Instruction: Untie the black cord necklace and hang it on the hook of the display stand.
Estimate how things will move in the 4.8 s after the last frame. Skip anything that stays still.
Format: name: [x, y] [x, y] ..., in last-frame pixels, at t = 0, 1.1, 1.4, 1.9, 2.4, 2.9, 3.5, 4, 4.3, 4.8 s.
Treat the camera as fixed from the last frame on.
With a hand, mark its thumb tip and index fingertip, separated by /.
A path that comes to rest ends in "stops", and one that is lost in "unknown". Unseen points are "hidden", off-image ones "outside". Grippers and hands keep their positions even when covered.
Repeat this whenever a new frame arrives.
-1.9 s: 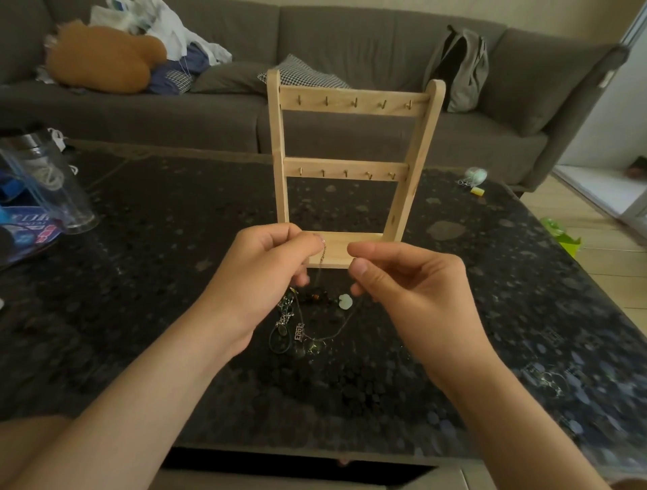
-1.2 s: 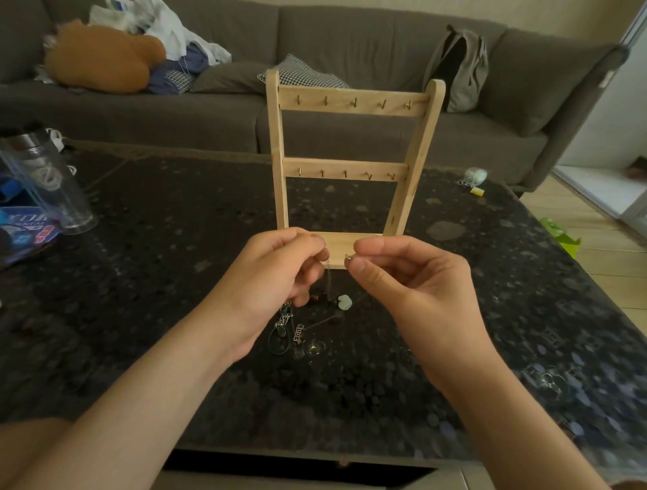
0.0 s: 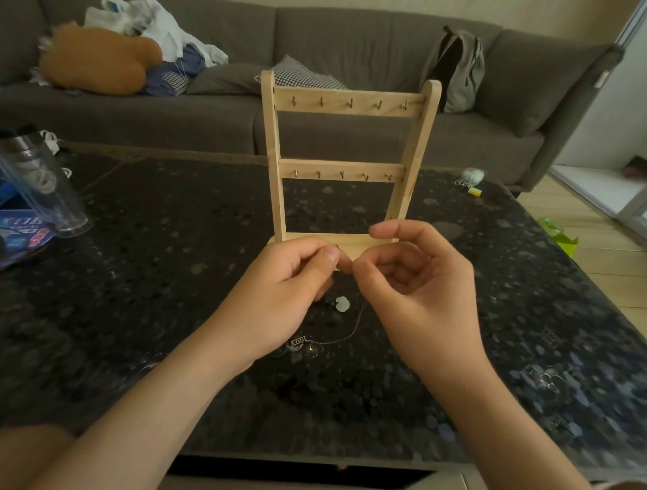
left hand: [330, 250]/[351, 273] [331, 264]/[345, 269] [332, 272]/[343, 285] [328, 268]/[344, 290] [328, 270]/[348, 293] [327, 274]/[349, 290] [326, 275]/[342, 300] [328, 289]/[349, 303] [325, 273]/[333, 299] [330, 261]/[349, 294]
right hand: [358, 265]/[372, 238] [347, 281]/[354, 263] [346, 290]/[356, 272] [343, 286]/[374, 269] [348, 281]/[384, 274] [347, 279]/[397, 268] [351, 280]/[387, 267] [352, 280]/[383, 276] [351, 289]/[367, 292] [347, 282]/[399, 270]

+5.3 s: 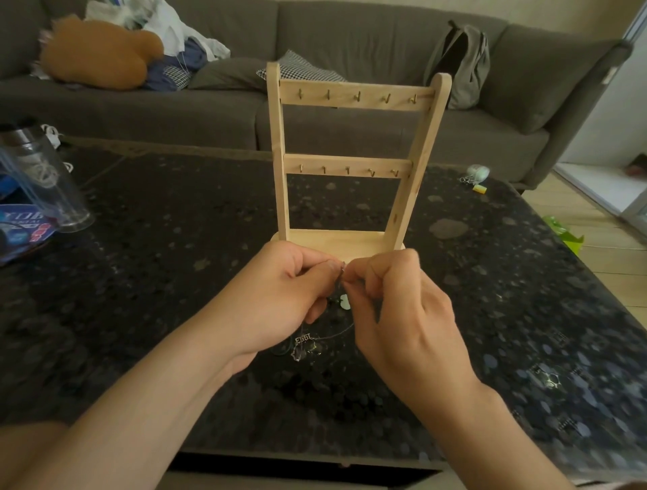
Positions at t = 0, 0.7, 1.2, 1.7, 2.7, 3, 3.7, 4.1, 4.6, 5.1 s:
silver chain necklace with letter pendant: [329, 334] [334, 332] [333, 328] [380, 268] [379, 188] [380, 166] stops
black cord necklace with pale pendant: [337, 301] [337, 301] [337, 301] [337, 301] [337, 301] [337, 301] [303, 292] [307, 281] [312, 242] [332, 242]
left hand: [339, 260]/[351, 302] [343, 259]/[354, 253] [327, 234]/[342, 266] [357, 144]/[374, 154] [381, 119]/[375, 113] [343, 215]/[349, 217] [291, 320]/[290, 288] [272, 285]/[288, 275] [300, 244]/[321, 248] [313, 219]/[328, 229]
right hand: [358, 285]/[375, 292] [363, 264]/[403, 252] [359, 243]/[350, 243] [405, 143]/[397, 151] [414, 118]/[414, 116] [389, 193]/[391, 178] [309, 305]/[306, 268] [328, 303]/[323, 288] [321, 240]/[308, 235] [349, 232]/[340, 222]

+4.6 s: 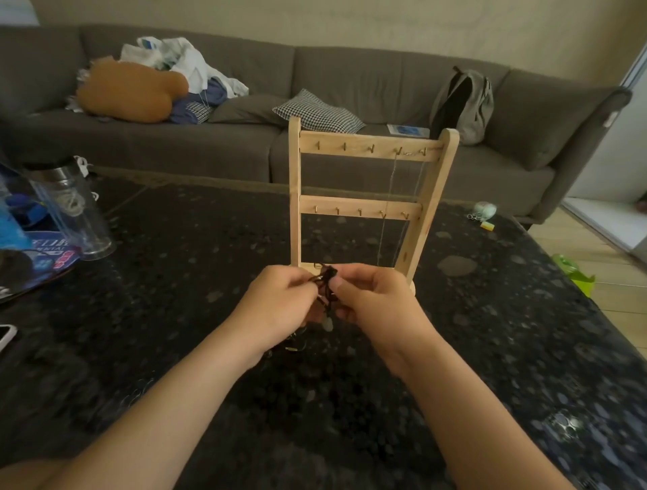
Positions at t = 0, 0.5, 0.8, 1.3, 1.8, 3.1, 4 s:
black cord necklace with pale pendant: [326, 285] [344, 286] [350, 284] [328, 273] [336, 283] [343, 280] [332, 271]
left hand: [313, 282]/[332, 287] [326, 260]/[341, 270] [320, 262]/[334, 270] [346, 274]/[348, 271] [327, 272]/[340, 265] [328, 273]/[335, 258] [326, 281]/[332, 261]
right hand: [333, 281]/[321, 275] [361, 274]/[352, 264] [362, 283]/[352, 270] [348, 276]/[340, 270] [350, 279]/[346, 278] [349, 288]/[348, 252] [340, 278]/[340, 267]

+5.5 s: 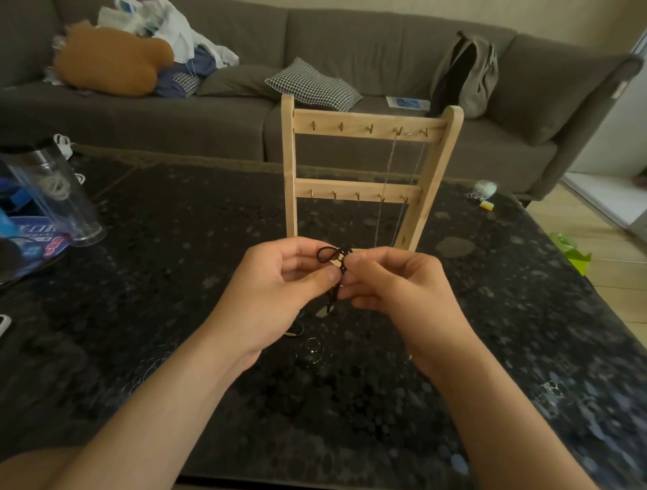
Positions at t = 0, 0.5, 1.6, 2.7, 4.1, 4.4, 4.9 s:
black cord necklace with pale pendant: [338, 270] [337, 267] [337, 265] [341, 283] [338, 278] stops
left hand: [334, 277]/[338, 255] [334, 258]/[341, 254] [312, 259]/[310, 247] [327, 259]/[346, 257] [340, 264]/[350, 263] [329, 266]/[341, 267] [327, 263]/[338, 266]
right hand: [352, 261]/[345, 266] [351, 268]/[346, 265] [366, 261]/[365, 266] [350, 264]/[358, 239] [357, 248]/[376, 253] [363, 249]/[378, 243] [358, 258]/[371, 240]

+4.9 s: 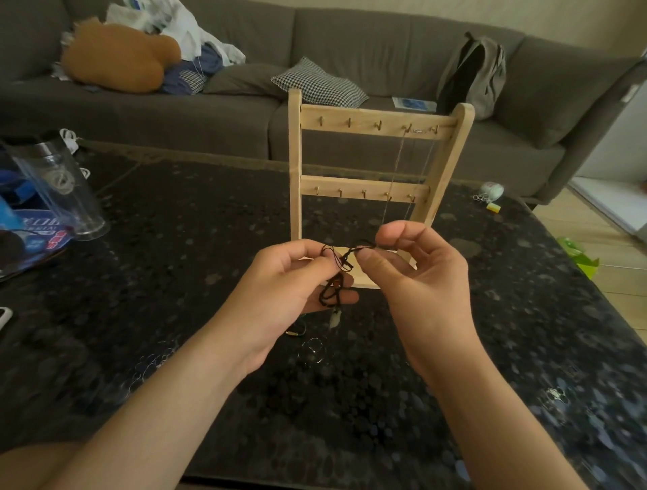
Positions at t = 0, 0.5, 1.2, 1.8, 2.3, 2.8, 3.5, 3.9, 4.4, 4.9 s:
black cord necklace with pale pendant: [341, 273] [338, 280] [337, 269] [340, 267] [337, 280] [330, 284] [350, 280] [355, 265] [353, 253] [342, 257]
left hand: [332, 261]/[343, 264] [334, 263]/[347, 261] [319, 254]/[335, 257] [327, 268]/[323, 253] [332, 256]/[333, 278] [325, 260]/[330, 268] [323, 259]/[325, 254] [346, 268]/[350, 260] [344, 270]/[349, 258] [354, 276]/[336, 257]
right hand: [364, 256]/[378, 238] [350, 267]/[338, 262] [359, 276]/[356, 291] [356, 259]/[356, 261] [344, 256]/[343, 253] [338, 270]/[330, 271] [351, 263]/[337, 241] [365, 260]/[369, 226] [356, 262]/[376, 217] [346, 258]/[375, 233]

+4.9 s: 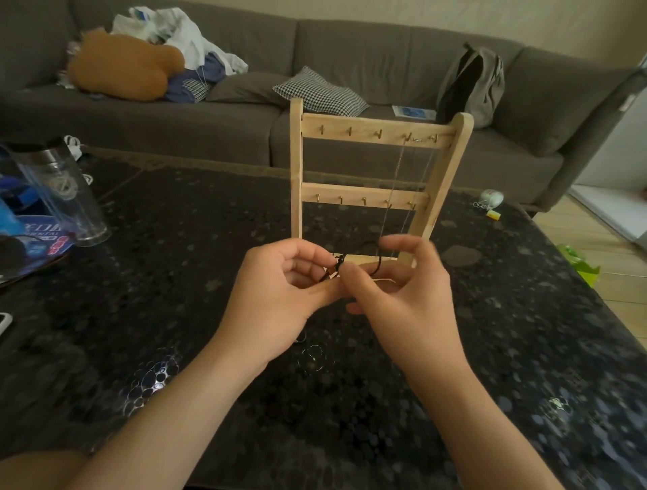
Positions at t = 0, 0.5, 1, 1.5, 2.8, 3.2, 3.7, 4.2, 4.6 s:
left hand: [355, 283]/[336, 263] [350, 289]/[334, 267] [335, 264]/[342, 253] [333, 263]/[343, 257] [331, 269]/[336, 261] [331, 274]/[339, 259] [334, 276]/[348, 257] [322, 256]/[336, 254] [291, 246]/[281, 273]
right hand: [346, 265]/[375, 241] [349, 271]/[344, 275] [350, 264]/[343, 266] [371, 254]/[336, 270] [365, 272]/[345, 271] [354, 263]/[343, 274] [357, 262]/[351, 267] [361, 255]/[344, 270] [371, 270]/[357, 271]

